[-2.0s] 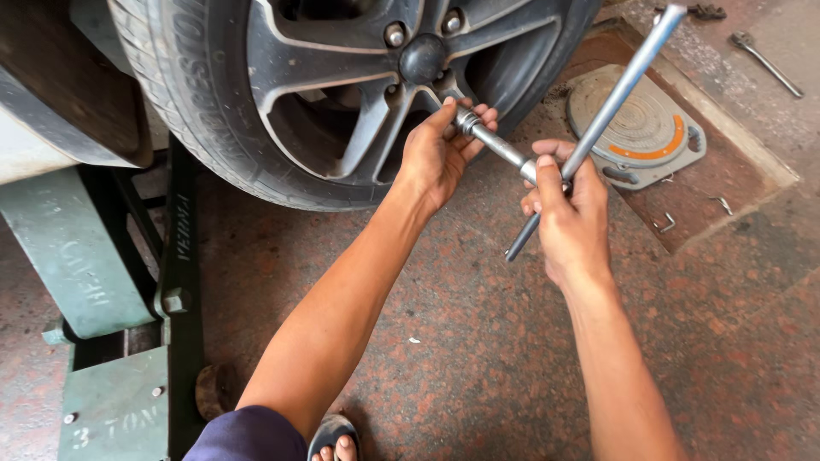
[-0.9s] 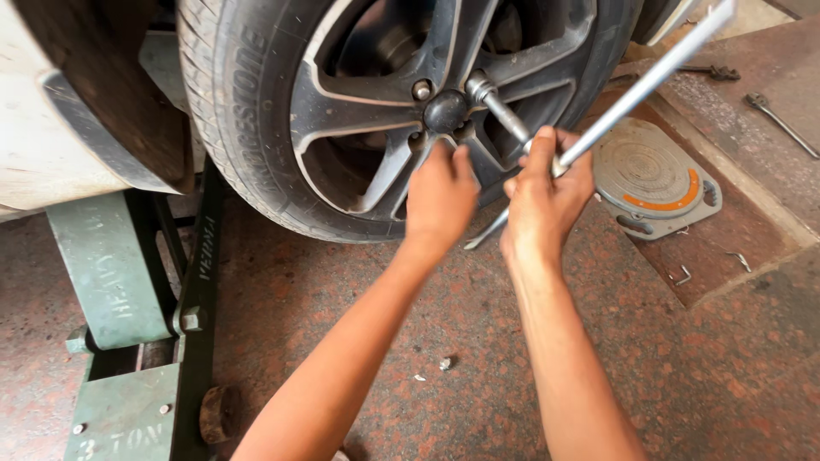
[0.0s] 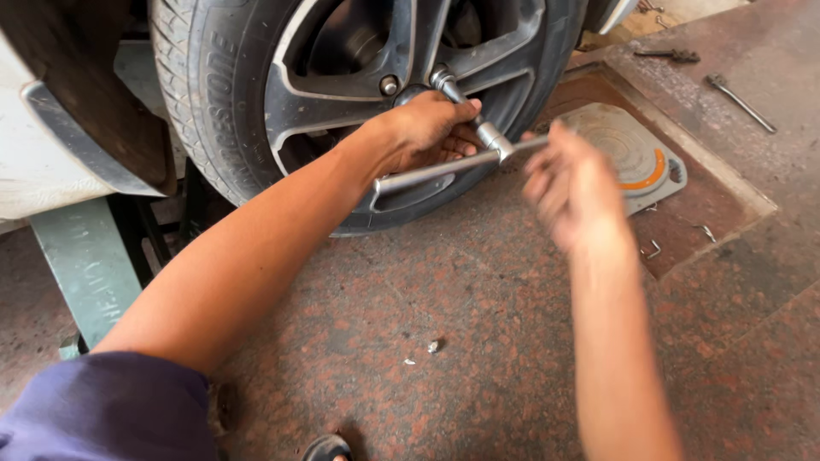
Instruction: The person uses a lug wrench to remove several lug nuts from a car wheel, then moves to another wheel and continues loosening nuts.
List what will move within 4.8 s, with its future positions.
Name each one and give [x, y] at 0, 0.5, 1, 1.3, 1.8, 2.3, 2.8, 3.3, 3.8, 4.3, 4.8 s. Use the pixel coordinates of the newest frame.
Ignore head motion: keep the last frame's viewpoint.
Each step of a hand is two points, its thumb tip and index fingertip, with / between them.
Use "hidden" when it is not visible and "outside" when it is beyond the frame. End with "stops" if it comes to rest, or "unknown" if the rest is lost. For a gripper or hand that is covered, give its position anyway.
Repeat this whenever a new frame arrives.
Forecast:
T-handle lug wrench: [500, 150] [507, 150] [519, 149] [498, 158] [499, 150] [513, 155] [527, 158] [522, 147] [521, 154] [527, 156] [539, 154]
left hand: [478, 112]/[480, 138] [473, 93]/[482, 126] [471, 93]/[484, 118] [473, 102]/[486, 128] [472, 92]/[485, 117] [464, 92]/[482, 118] [471, 85]/[487, 113] [464, 80]/[484, 112] [467, 85]/[484, 117] [470, 89]/[489, 114] [489, 88]/[504, 120]
right hand: [551, 143]/[576, 120] [506, 201]/[494, 188] [474, 233]/[466, 205] [498, 132]/[488, 96] [499, 194]/[472, 141] [470, 224]/[462, 202] [468, 257]/[434, 206] [485, 238]/[487, 215] [523, 205]/[525, 179] [480, 218]/[490, 185] [518, 145]/[511, 130]

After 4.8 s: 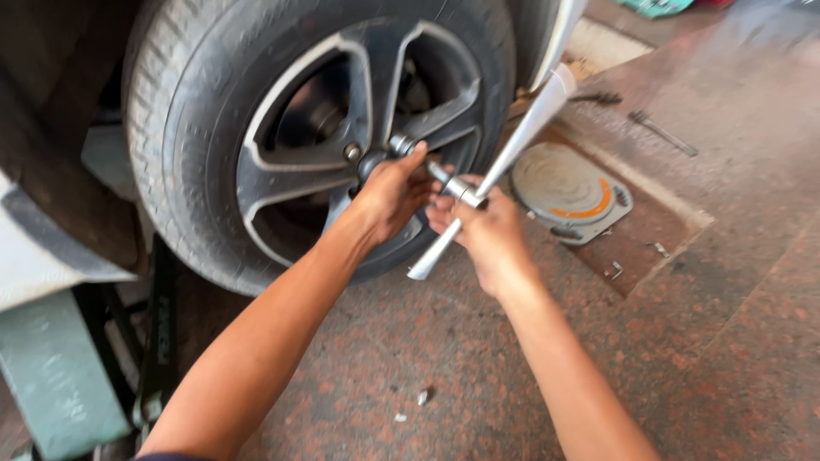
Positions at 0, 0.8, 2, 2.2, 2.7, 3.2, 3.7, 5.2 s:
T-handle lug wrench: [471, 197] [455, 209] [446, 189] [488, 215] [447, 211] [452, 209] [443, 206] [476, 252]
chrome lug nut: hidden hidden [378, 141] [378, 141] hidden hidden hidden [370, 387]
left hand: [420, 146]/[438, 171] [421, 152]/[435, 166] [392, 141]/[429, 163] [379, 147]/[406, 159] [399, 149]/[403, 167] [423, 175]/[440, 204] [436, 176]/[446, 196] [390, 375]/[361, 369]
right hand: [450, 193]/[443, 180] [434, 295]/[394, 245] [457, 206]/[446, 188] [478, 206]/[479, 191] [452, 190]/[466, 180] [415, 302]/[388, 285] [458, 227]/[459, 167] [453, 241]/[446, 231]

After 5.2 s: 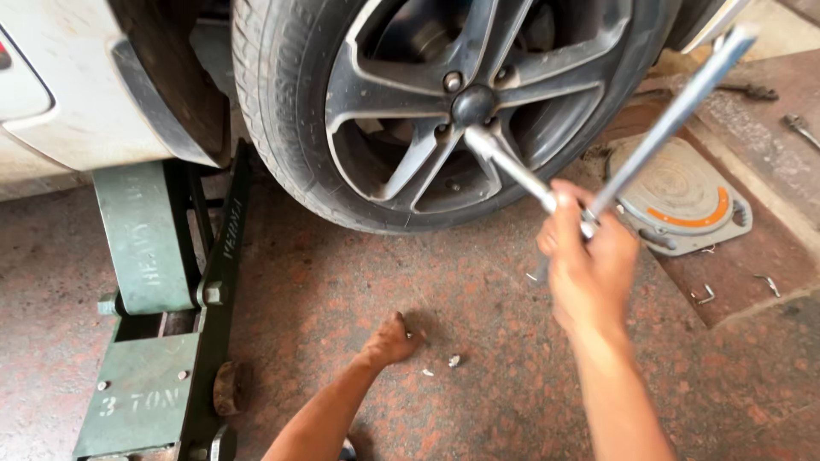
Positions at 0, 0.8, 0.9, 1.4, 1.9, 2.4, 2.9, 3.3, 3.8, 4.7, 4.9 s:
T-handle lug wrench: [579, 220] [470, 144] [474, 156] [451, 110] [444, 115] [473, 150] [468, 146] [466, 155] [473, 162] [474, 172] [476, 165]
chrome lug nut: [409, 334] [387, 326] stops
left hand: [430, 330]/[403, 315] [468, 94]/[476, 120] [454, 93]/[461, 122] [451, 91]/[456, 121] [449, 93]/[456, 119] [446, 82]/[454, 112] [453, 85]/[443, 122] [437, 97]/[438, 121] [450, 102]/[450, 130] [449, 99]/[446, 136] [452, 99]/[458, 134]
right hand: [556, 200]/[548, 189] [533, 105]/[533, 109] [530, 104]/[560, 75] [421, 145]/[417, 141] [424, 169]/[413, 129] [368, 207]/[359, 164] [346, 219]/[331, 197] [508, 102]/[509, 62] [533, 112]/[522, 66] [551, 128]/[562, 90] [387, 193]/[373, 184]

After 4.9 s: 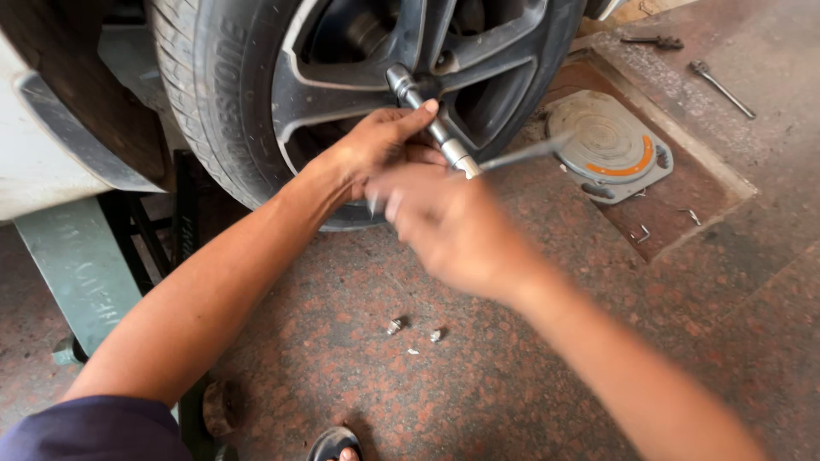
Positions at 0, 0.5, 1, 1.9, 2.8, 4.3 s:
T-handle lug wrench: [470, 169] [464, 169] [470, 162] [473, 171] [445, 140] [424, 294]
left hand: [432, 103]/[441, 136] [433, 105]/[446, 117] [437, 100]/[441, 119] [432, 103]/[446, 118] [442, 86]/[460, 112] [396, 214]/[399, 237]
right hand: [397, 214]/[378, 206] [489, 110]/[483, 78] [523, 38]/[512, 20] [383, 256]/[368, 231] [447, 175]/[435, 129] [422, 81]/[428, 76]

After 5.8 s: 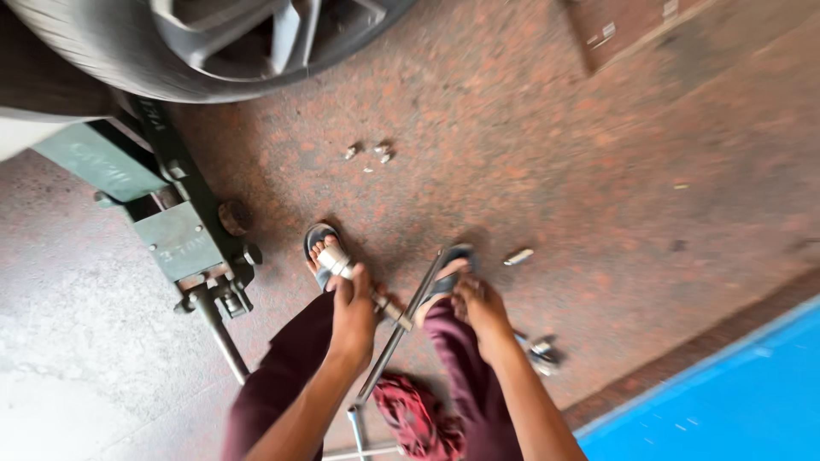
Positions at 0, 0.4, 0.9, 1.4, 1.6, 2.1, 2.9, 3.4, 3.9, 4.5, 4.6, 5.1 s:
T-handle lug wrench: [398, 318] [455, 308] [458, 287] [441, 288] [450, 259] [450, 178] [396, 84] outside outside outside outside [409, 13]
left hand: [361, 266]/[368, 274] [422, 241]/[434, 250] [429, 226]/[428, 228] [415, 232]/[419, 236] [429, 202]/[430, 203] [419, 129]/[429, 141] [359, 16]/[372, 29] outside outside outside outside outside
right hand: [461, 281]/[456, 279] [539, 219]/[536, 225] [549, 214]/[543, 229] [457, 277]/[437, 265] [460, 248]/[443, 236] [439, 173]/[427, 171] [378, 69]/[372, 61] outside outside unknown

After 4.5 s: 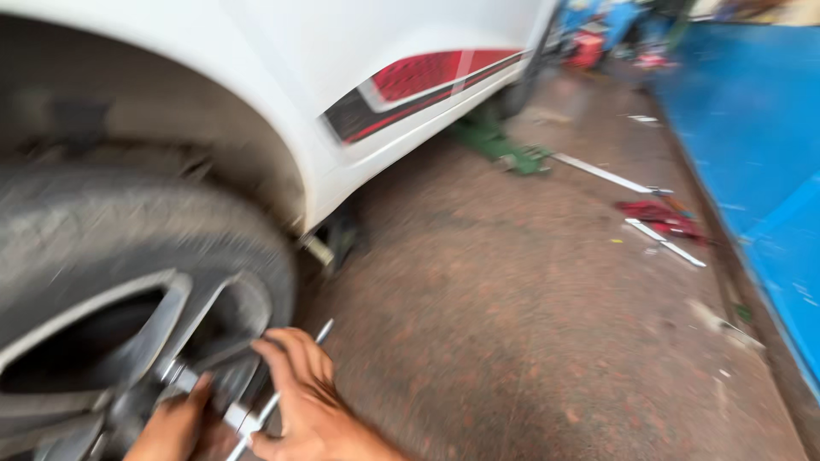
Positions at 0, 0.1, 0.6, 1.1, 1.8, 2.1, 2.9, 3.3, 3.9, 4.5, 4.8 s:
T-handle lug wrench: [243, 421] [256, 413] [244, 452] [240, 434] [232, 441] [244, 450] [254, 440] [237, 433] [211, 426] [217, 431] [228, 425]
left hand: [210, 365]/[225, 394] [227, 362]/[243, 387] [201, 393]/[219, 407] [208, 401]/[227, 404] [191, 400]/[217, 417] [194, 400]/[216, 411] [206, 388]/[227, 399] [183, 385]/[210, 387] [164, 377]/[186, 384] [153, 384]/[182, 391] [163, 383]/[177, 385]
right hand: [270, 426]/[266, 343] [312, 357]/[364, 299] outside/[293, 412] outside/[277, 439] outside [294, 365]/[287, 356] [294, 455]/[287, 436] [237, 389]/[221, 387] [230, 351]/[212, 332] [262, 348]/[248, 319] outside

